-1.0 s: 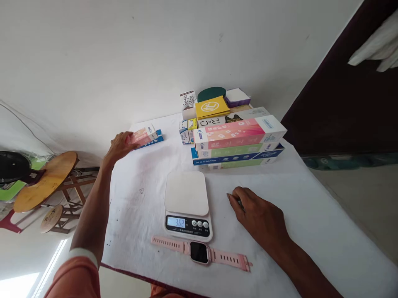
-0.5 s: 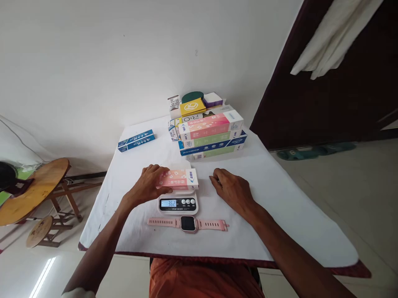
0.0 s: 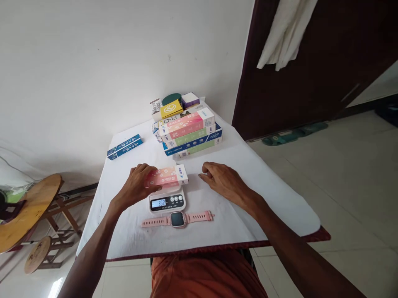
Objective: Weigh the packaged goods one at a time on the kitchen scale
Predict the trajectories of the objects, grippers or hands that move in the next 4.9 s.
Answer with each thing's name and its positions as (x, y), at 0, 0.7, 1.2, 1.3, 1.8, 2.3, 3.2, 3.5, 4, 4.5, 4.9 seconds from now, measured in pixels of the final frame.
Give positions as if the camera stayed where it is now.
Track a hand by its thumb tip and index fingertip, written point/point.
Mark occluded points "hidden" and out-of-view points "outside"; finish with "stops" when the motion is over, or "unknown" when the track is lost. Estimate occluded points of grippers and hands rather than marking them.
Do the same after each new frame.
pink toothpaste box: (165, 176) (212, 153) (198, 161) stops
blue toothpaste box: (125, 147) (125, 147) (125, 147) (125, 147) (126, 151) (141, 174) (156, 182) (159, 180) (222, 157) (213, 151) (211, 149)
left hand: (160, 185)/(158, 174) (208, 161)/(201, 154) (137, 147)/(136, 142) (129, 152)/(126, 143) (129, 155)/(125, 150) (138, 183)/(136, 169) (120, 170)/(125, 167) (116, 173)/(123, 169) (120, 174)/(127, 171) (126, 174)/(133, 173) (130, 173)/(136, 173)
right hand: (203, 173)/(206, 177) (226, 189)/(227, 196) (208, 198)/(211, 201) (208, 197)/(210, 200) (208, 194)/(211, 198) (209, 195)/(212, 200) (155, 190)/(153, 174) (153, 187)/(153, 176) (208, 166)/(202, 149) (204, 157)/(199, 145) (207, 157)/(204, 150)

